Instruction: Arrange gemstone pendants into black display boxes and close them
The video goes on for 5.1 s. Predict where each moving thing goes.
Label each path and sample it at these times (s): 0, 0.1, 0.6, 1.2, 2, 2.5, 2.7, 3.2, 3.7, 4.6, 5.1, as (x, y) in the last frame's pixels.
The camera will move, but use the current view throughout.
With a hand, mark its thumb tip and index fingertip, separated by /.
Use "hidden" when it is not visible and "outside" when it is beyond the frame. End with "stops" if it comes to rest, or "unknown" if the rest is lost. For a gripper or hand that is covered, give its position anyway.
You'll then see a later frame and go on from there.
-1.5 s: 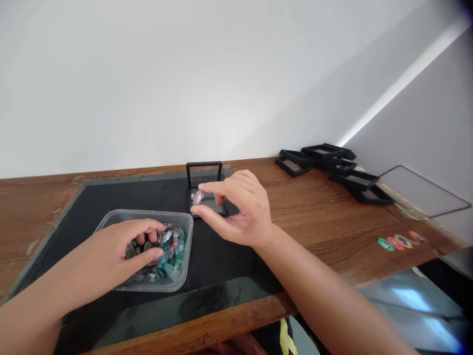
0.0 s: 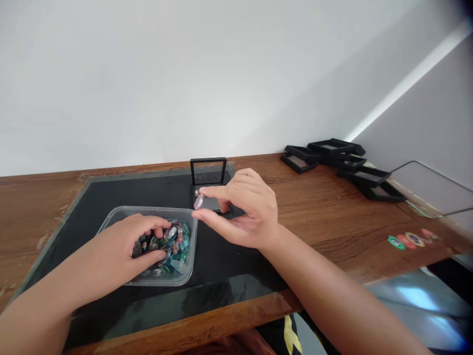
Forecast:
pale pink oval pendant: (198, 202) (198, 201) (198, 203) (211, 206) (224, 209) (193, 257) (186, 266) (184, 248) (178, 249) (178, 241) (200, 205)
left hand: (168, 249)/(167, 228) (167, 250)/(167, 229) (162, 249)/(167, 229) (162, 249)/(168, 230) (161, 246)/(167, 224) (162, 244)/(169, 224) (164, 245)/(170, 228) (162, 249)/(169, 232) (175, 249)/(180, 263) (163, 241)/(165, 234) (167, 237)/(170, 239)
right hand: (198, 207)/(200, 196) (197, 206)/(200, 196) (191, 212)/(198, 198) (212, 220)/(190, 201) (229, 222)/(204, 215) (196, 273)/(183, 250) (194, 275)/(178, 258) (192, 248)/(176, 242) (184, 247)/(157, 241) (178, 247)/(171, 238) (201, 204)/(195, 206)

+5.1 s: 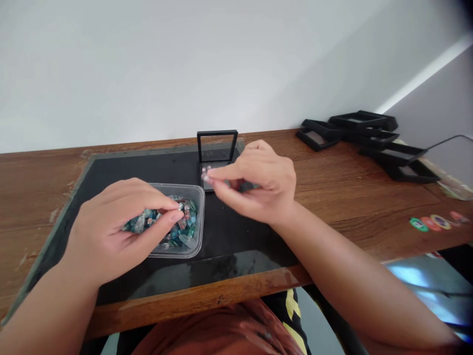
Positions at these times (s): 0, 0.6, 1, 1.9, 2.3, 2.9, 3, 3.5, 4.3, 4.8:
pale pink oval pendant: (208, 179) (223, 171) (219, 175) (218, 173) (218, 169) hidden hidden hidden hidden hidden
left hand: (174, 212)/(177, 214) (166, 219)/(165, 217) (167, 208)/(165, 204) (172, 208)/(169, 200) (173, 208)/(170, 198) (173, 212)/(169, 199) (175, 213)/(169, 199) (178, 214)/(171, 200) (172, 226)/(178, 214) (162, 203)/(168, 200)
right hand: (210, 177)/(203, 180) (227, 171)/(224, 173) (223, 177)/(224, 171) (220, 179)/(219, 175) (219, 174)/(219, 166) (179, 222)/(176, 208) (181, 216)/(178, 207) (177, 215)/(175, 206) (189, 199)/(186, 204) (191, 200)/(182, 199)

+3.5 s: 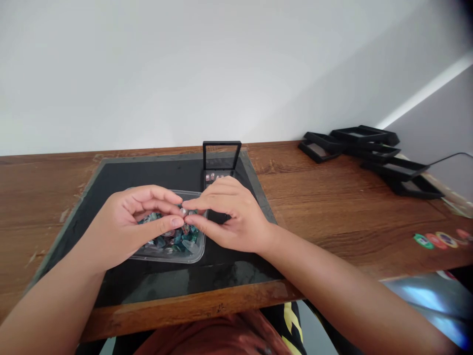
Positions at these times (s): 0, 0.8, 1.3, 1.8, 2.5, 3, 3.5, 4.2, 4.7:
left hand: (183, 220)/(177, 206) (176, 231)/(182, 220) (168, 208)/(173, 205) (159, 205)/(164, 174) (160, 235)/(155, 231) (160, 228)/(168, 219) (170, 233)/(171, 239) (168, 231)/(162, 238) unknown
right hand: (183, 221)/(181, 212) (194, 205)/(191, 210) (195, 207)/(187, 205) (194, 212)/(190, 209) (191, 216)/(188, 212) (190, 219)/(188, 216) (188, 224)/(187, 219) stops

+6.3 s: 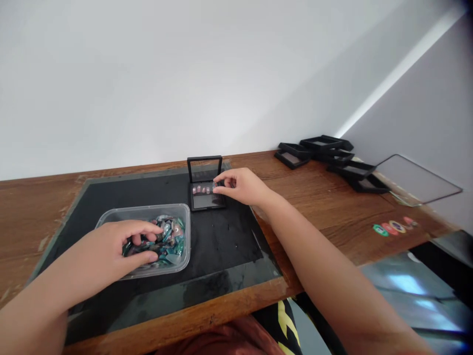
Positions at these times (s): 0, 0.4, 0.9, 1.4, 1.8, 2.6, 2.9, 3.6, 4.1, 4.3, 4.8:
teal and silver pendant: hidden hidden hidden hidden hidden (167, 236) (169, 241) (177, 228) (175, 233) hidden hidden
left hand: (159, 249)/(159, 233) (155, 246)/(158, 239) (154, 244)/(158, 229) (151, 236)/(154, 225) (153, 224)/(155, 212) (164, 233)/(166, 231) (165, 237)/(171, 224) (173, 234)/(179, 218) (177, 238)/(181, 223) (177, 239)/(179, 224) (173, 237)/(171, 222)
right hand: (214, 190)/(214, 184) (213, 195)/(213, 188) (214, 195)/(214, 187) (208, 191)/(208, 187) (195, 203)/(195, 198) (170, 250)/(165, 221) (168, 253)/(158, 230) (171, 235)/(169, 227) (170, 239)/(173, 234) (169, 239)/(169, 233) (177, 230)/(163, 233)

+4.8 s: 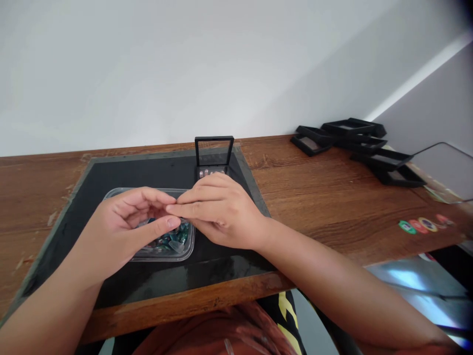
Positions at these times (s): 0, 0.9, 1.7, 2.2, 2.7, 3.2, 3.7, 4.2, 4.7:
teal and silver pendant: hidden (201, 177) (216, 186) (213, 184) (212, 184) (207, 183) hidden hidden hidden
translucent pink and silver pendant: hidden (150, 209) (158, 205) (138, 197) (143, 197) (150, 199) (163, 209) (173, 216) (181, 226)
left hand: (179, 221)/(176, 205) (157, 206)/(154, 201) (157, 207)/(153, 202) (140, 198)/(132, 190) (144, 198)/(136, 191) (153, 201)/(143, 192) (163, 215)/(152, 206) (167, 217)/(160, 196) (171, 229)/(167, 207)
right hand: (182, 213)/(167, 215) (204, 177)/(194, 177) (224, 185)/(222, 190) (218, 188)/(217, 192) (215, 186)/(213, 187) (209, 183)/(207, 182) (175, 227)/(160, 202) (176, 220)/(167, 208) (179, 233)/(163, 229)

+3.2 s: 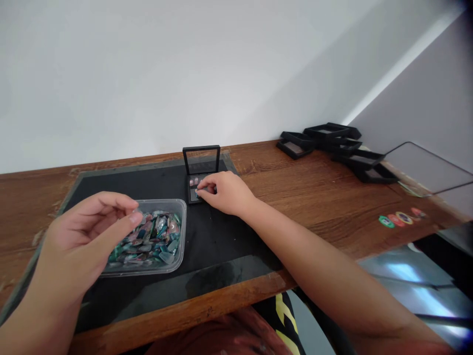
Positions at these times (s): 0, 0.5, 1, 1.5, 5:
translucent pink and silver pendant: (138, 212) (150, 221) (159, 227) (168, 237) (200, 191)
left hand: (142, 213)/(131, 205) (151, 227)/(140, 219) (155, 229)/(147, 209) (159, 240)/(155, 219) unknown
right hand: (199, 191)/(197, 191) (162, 239)/(147, 215) (163, 231)/(155, 220) (166, 244)/(151, 241) (211, 152)/(203, 178)

